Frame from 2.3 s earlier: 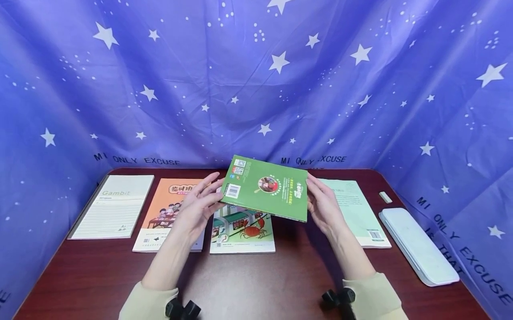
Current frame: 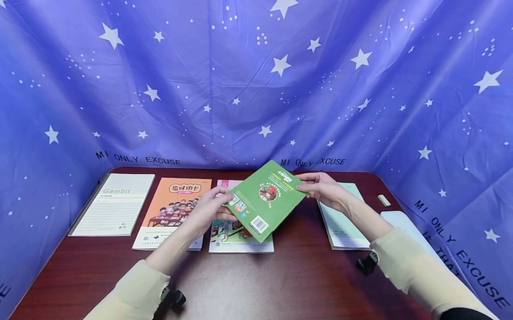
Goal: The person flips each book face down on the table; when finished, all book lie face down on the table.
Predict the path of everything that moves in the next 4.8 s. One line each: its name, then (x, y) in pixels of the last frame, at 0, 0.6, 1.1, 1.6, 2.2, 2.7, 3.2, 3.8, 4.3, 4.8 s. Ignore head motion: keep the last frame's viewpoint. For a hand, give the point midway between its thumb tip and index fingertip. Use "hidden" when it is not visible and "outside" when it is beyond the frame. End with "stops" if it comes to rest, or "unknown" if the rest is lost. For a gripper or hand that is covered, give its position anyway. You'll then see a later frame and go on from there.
dark green book: (267, 197) (277, 204) (286, 209) (291, 211) (295, 212) stops
left hand: (238, 197) (255, 216) (270, 228) (279, 233) (285, 235) (285, 236) (283, 234) (268, 229) (236, 231) (219, 233)
right hand: (298, 184) (299, 177) (300, 180) (298, 186) (300, 189) (301, 192) (302, 192) (294, 183) (270, 180) (259, 184)

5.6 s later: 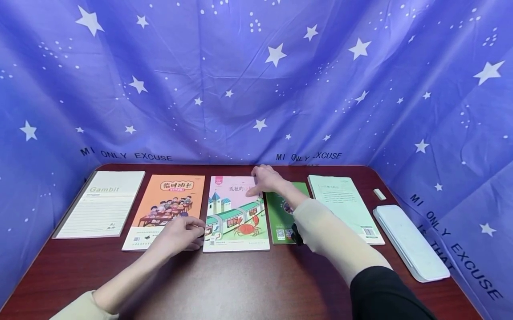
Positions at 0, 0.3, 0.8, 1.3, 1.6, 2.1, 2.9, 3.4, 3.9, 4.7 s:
pink book with crab illustration: (236, 212) (236, 212) (237, 212) (237, 211) (237, 211) (237, 210) (233, 202) (232, 195) (235, 187) (240, 182)
left hand: (207, 231) (205, 229) (204, 228) (203, 228) (204, 229) (208, 230) (202, 219) (190, 192) (185, 182) (189, 179)
right hand: (253, 186) (252, 187) (252, 187) (253, 186) (252, 186) (252, 182) (257, 173) (272, 174) (288, 178) (297, 179)

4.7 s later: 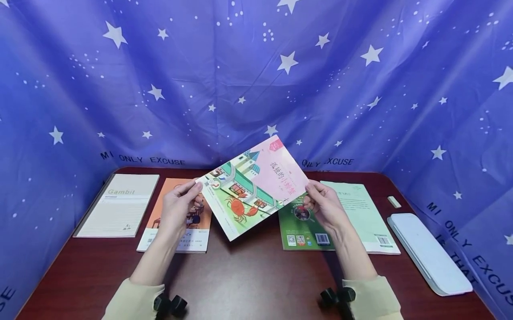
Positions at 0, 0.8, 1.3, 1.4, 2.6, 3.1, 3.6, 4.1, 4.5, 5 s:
pink book with crab illustration: (252, 186) (253, 175) (255, 176) (255, 177) (254, 185) (255, 185) (258, 185) (257, 188) stops
left hand: (202, 182) (198, 177) (198, 177) (198, 176) (199, 176) (202, 175) (206, 179) (211, 183) (213, 185) (212, 187)
right hand: (308, 184) (308, 182) (312, 178) (313, 177) (311, 179) (313, 173) (313, 175) (310, 176) (302, 181) (299, 185)

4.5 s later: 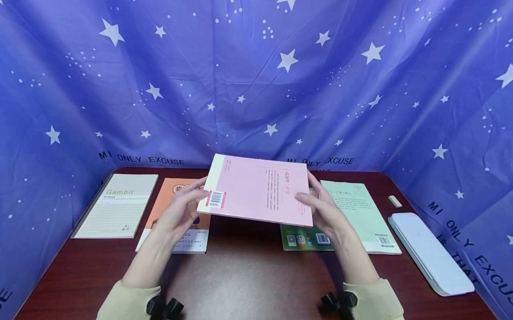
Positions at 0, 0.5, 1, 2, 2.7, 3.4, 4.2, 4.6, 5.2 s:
pink book with crab illustration: (257, 188) (256, 190) (253, 193) (253, 196) (253, 201) (248, 207) (245, 212) stops
left hand: (212, 185) (212, 187) (210, 186) (210, 188) (213, 212) (221, 242) (217, 250) stops
right hand: (303, 180) (299, 185) (299, 181) (297, 183) (289, 177) (272, 173) (263, 180) stops

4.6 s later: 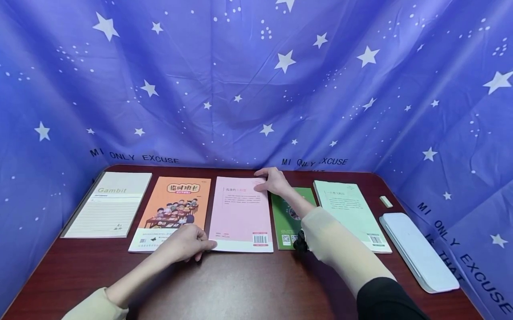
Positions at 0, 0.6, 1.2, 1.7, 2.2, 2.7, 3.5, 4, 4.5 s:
left hand: (212, 251) (211, 252) (207, 238) (174, 231) (143, 237) (139, 246) (137, 259) (136, 259) (137, 243)
right hand: (258, 182) (257, 183) (252, 176) (228, 174) (202, 181) (197, 192) (198, 201) (197, 202) (203, 191)

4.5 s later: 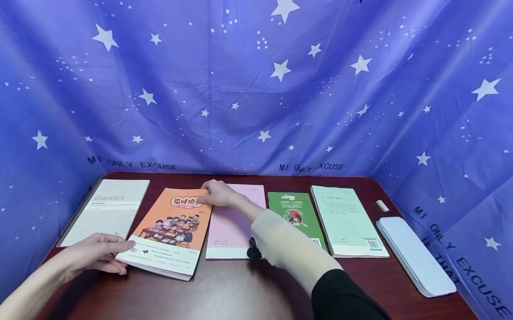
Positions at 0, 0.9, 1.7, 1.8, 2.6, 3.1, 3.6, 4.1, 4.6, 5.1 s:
orange illustrated book: (169, 228) (201, 213) (249, 203) (251, 203) (254, 196) (254, 188) (254, 182) (257, 179) (261, 181) (257, 188)
left hand: (135, 250) (159, 212) (202, 190) (206, 189) (209, 188) (207, 185) (206, 183) (205, 179) (209, 180) (210, 182)
right hand: (201, 197) (245, 192) (293, 193) (296, 193) (303, 191) (302, 188) (304, 185) (308, 183) stops

